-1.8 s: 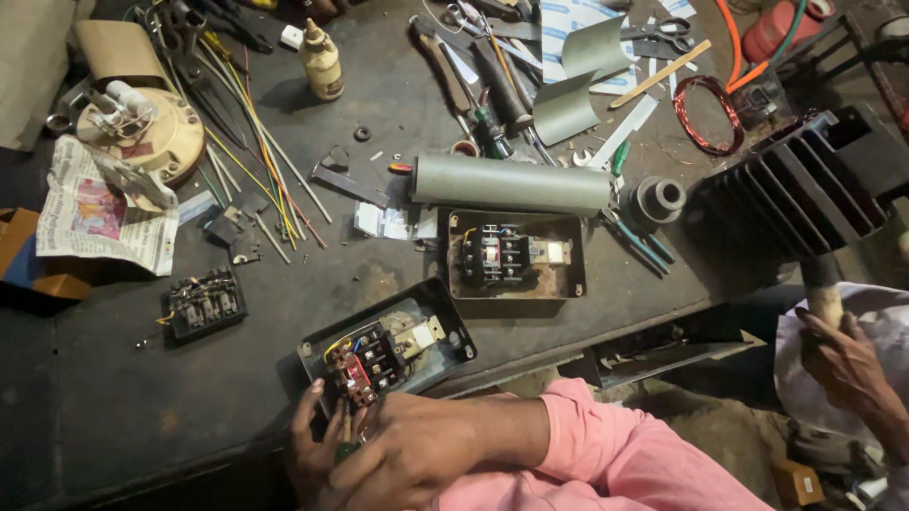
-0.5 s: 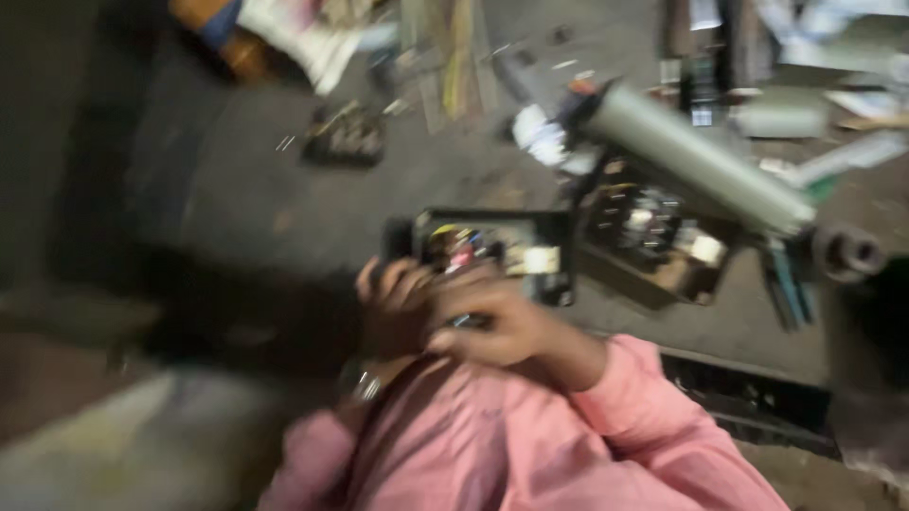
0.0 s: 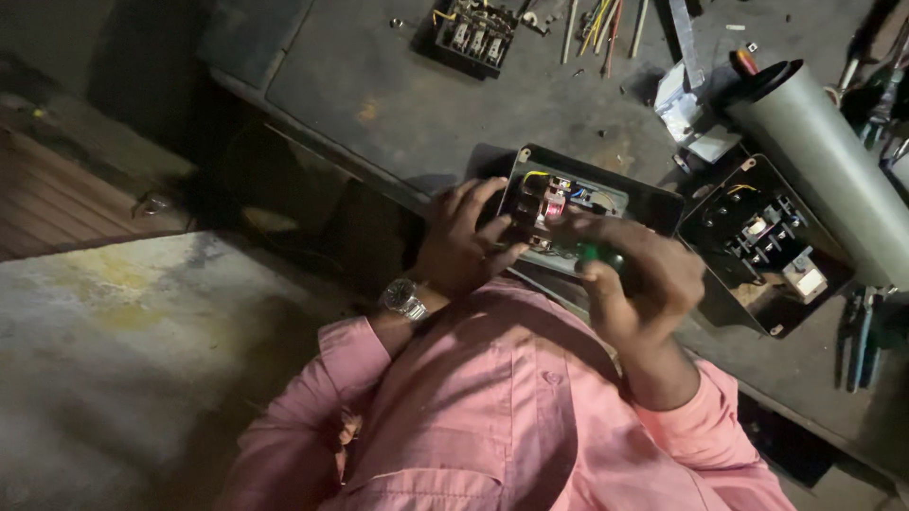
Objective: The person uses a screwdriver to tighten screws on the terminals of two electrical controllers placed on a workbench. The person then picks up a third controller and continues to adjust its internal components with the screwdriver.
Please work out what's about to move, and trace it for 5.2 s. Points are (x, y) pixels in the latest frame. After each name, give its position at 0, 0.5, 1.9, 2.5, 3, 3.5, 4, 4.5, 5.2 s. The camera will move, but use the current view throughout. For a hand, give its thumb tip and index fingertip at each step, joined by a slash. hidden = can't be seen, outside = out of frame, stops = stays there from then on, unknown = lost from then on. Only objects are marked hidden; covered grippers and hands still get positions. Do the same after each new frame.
green-handled screwdriver: (585, 251) (584, 258) (570, 266) (577, 287) (566, 280) (587, 290) (668, 284) (739, 278) (785, 328)
black controller box with red contactor: (589, 216) (591, 211) (594, 210) (594, 219) (594, 216) (588, 228) (588, 225) (589, 232) (617, 178)
left hand: (521, 253)/(508, 219) (524, 241)/(508, 216) (515, 249)/(512, 216) (522, 254)/(509, 223) (515, 253)/(513, 216) (523, 259)/(508, 225) (524, 258)/(507, 222) (532, 272)/(508, 212) (523, 179)/(555, 125)
right hand: (587, 250)/(590, 226) (596, 273)/(554, 235) (555, 275)/(518, 271) (572, 280)/(560, 282) (546, 306)/(546, 301) (583, 284)/(560, 287) (606, 264)/(575, 266) (785, 333)/(831, 319) (843, 375)/(883, 389)

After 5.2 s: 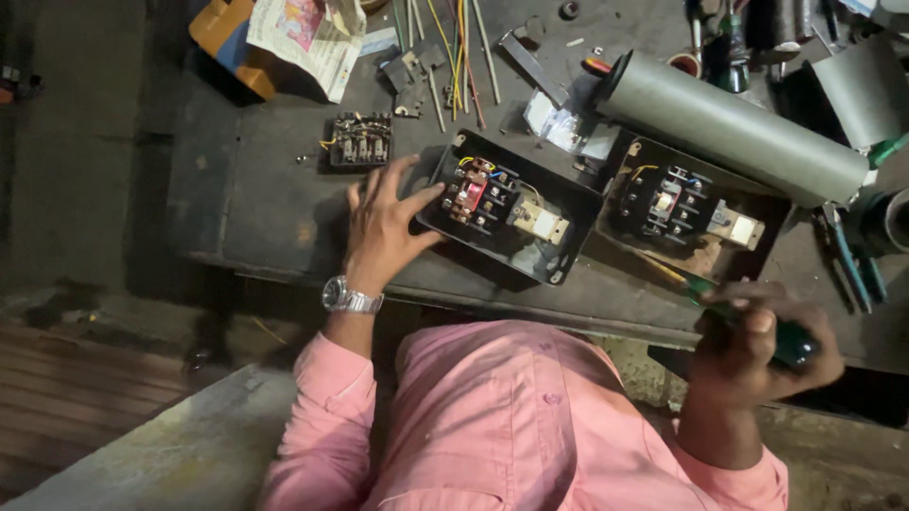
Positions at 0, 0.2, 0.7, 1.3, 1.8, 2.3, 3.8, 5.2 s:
green-handled screwdriver: (699, 290) (688, 289) (655, 301) (650, 311) (641, 285) (577, 298) (622, 315) (760, 406)
black controller box with red contactor: (508, 209) (481, 212) stops
small black relay block with yellow and blue wires: (362, 142) (362, 142) (348, 141) (497, 263) (513, 288) (497, 259) (538, 283) (562, 313)
left hand: (433, 239)/(436, 188) (375, 190)/(353, 142) (374, 153)/(311, 111) (419, 288)/(518, 199) (456, 340)/(503, 239) (498, 324)/(467, 198) (478, 230)/(588, 202) (545, 248)/(599, 208)
right hand: (762, 317)/(807, 317) (749, 317)/(791, 316) (695, 316)/(712, 322) (687, 335)/(692, 333) (644, 302)/(671, 297) (562, 325)/(579, 267) (603, 326)/(606, 297) (705, 380)/(708, 361)

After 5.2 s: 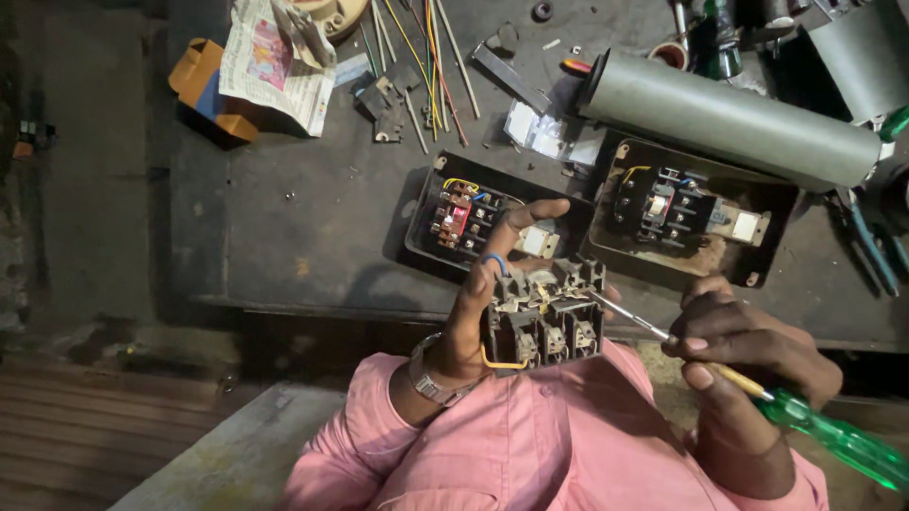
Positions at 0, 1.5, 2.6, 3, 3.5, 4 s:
green-handled screwdriver: (753, 390) (753, 329) (743, 358) (733, 344) (730, 339) (748, 344)
left hand: (483, 265)/(558, 209) (533, 290)/(571, 291) (528, 292)/(567, 289) (534, 291)/(570, 296) (534, 289)/(569, 297) (526, 271)/(570, 280)
right hand: (692, 368)/(696, 347) (709, 352)/(689, 334) (691, 369)/(685, 354) (690, 362)/(673, 344) (688, 359)/(672, 342) (710, 360)/(697, 343)

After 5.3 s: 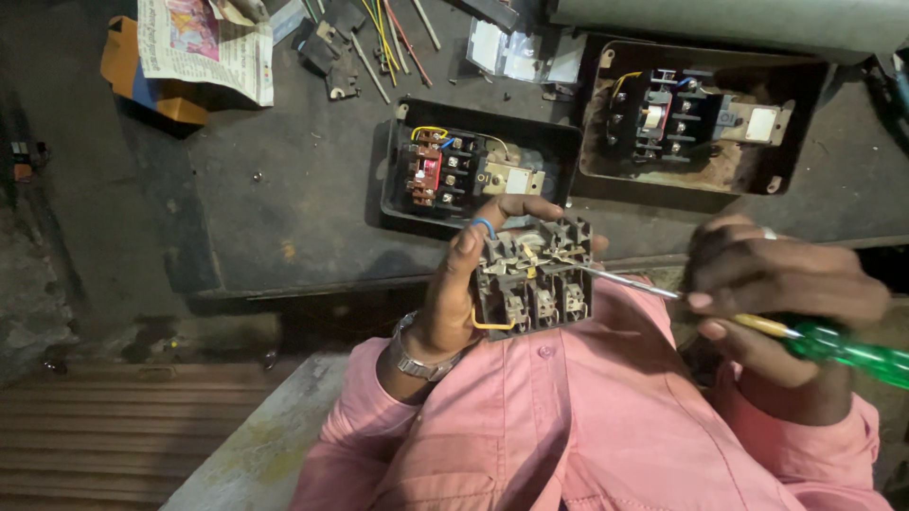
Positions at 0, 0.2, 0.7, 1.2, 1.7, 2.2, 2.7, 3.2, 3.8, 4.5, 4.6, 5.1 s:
green-handled screwdriver: (760, 325) (751, 311) (751, 314) (777, 312) (776, 304) (771, 316) (746, 316) (623, 296) (407, 226) (374, 161) (360, 166) (540, 205)
small black relay block with yellow and blue wires: (533, 278) (538, 284) (540, 291) (537, 277) (545, 276) (544, 274) (527, 274) (370, 262) (296, 328) (349, 262) (355, 260) (340, 327)
left hand: (468, 226)/(555, 211) (475, 228)/(560, 215) (487, 229)/(564, 221) (461, 214)/(549, 207) (459, 215)/(543, 199) (458, 217)/(536, 202) (436, 230)/(517, 197) (266, 245)/(366, 197) (193, 345)/(275, 260) (240, 247)/(335, 188) (246, 248)/(341, 187) (235, 330)/(327, 254)
right hand: (710, 314)/(707, 300) (697, 309)/(688, 293) (692, 312)/(690, 306) (717, 302)/(714, 290) (712, 293)/(707, 272) (705, 291)/(707, 273) (674, 304)/(678, 286) (576, 285)/(570, 258) (413, 228)/(388, 185) (398, 231)/(376, 199) (398, 239)/(376, 208) (387, 246)/(359, 220)

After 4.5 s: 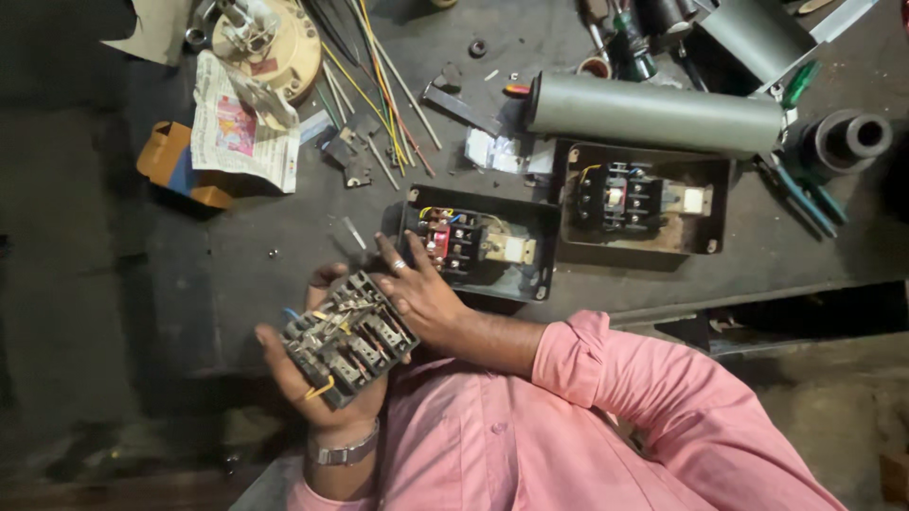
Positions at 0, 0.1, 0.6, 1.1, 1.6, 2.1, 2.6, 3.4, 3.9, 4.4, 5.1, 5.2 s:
green-handled screwdriver: (366, 251) (353, 256) (512, 287) (749, 335) (737, 403) (669, 459) (637, 474) (671, 425) (707, 413) (697, 389) stops
small black relay block with yellow and blue wires: (348, 339) (354, 337) (338, 400) (456, 356) (510, 368) (513, 357) (520, 348) (517, 349) (510, 354) (513, 358) (517, 364) (517, 365)
left hand: (253, 327)/(338, 275) (259, 328)/(343, 274) (241, 404)/(329, 332) (380, 326)/(449, 302) (446, 328)/(515, 303) (461, 334)/(511, 287) (483, 338)/(512, 278) (473, 326)/(513, 273) (455, 320)/(505, 277) (462, 324)/(516, 282) stops
right hand: (386, 313)/(367, 284) (386, 320)/(366, 292) (377, 326)/(353, 303) (772, 283)/(763, 282) (721, 420)/(670, 377) (590, 448)/(603, 389) (568, 418)/(581, 388) (588, 405)/(598, 376) (641, 385)/(632, 359) (638, 371)/(627, 354) stops

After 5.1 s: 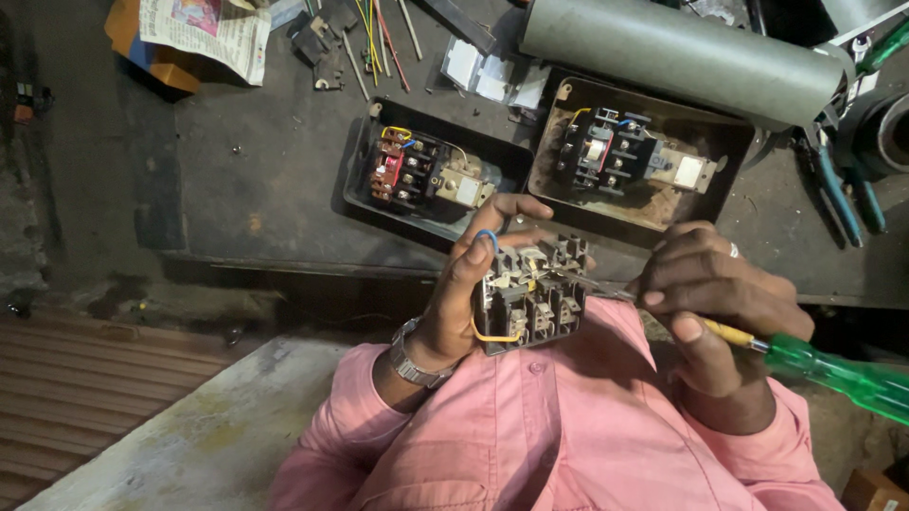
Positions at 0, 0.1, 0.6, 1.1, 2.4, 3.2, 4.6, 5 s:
green-handled screwdriver: (739, 338) (738, 339) (734, 344) (770, 343) (749, 330) (752, 344) (760, 329) (761, 316)
right hand: (680, 318)/(664, 302) (677, 320)/(662, 303) (670, 325)/(655, 304) (719, 325)/(699, 302) (692, 317)/(675, 302) (695, 327)/(676, 310) (718, 315)/(695, 303) (722, 308)/(698, 297)

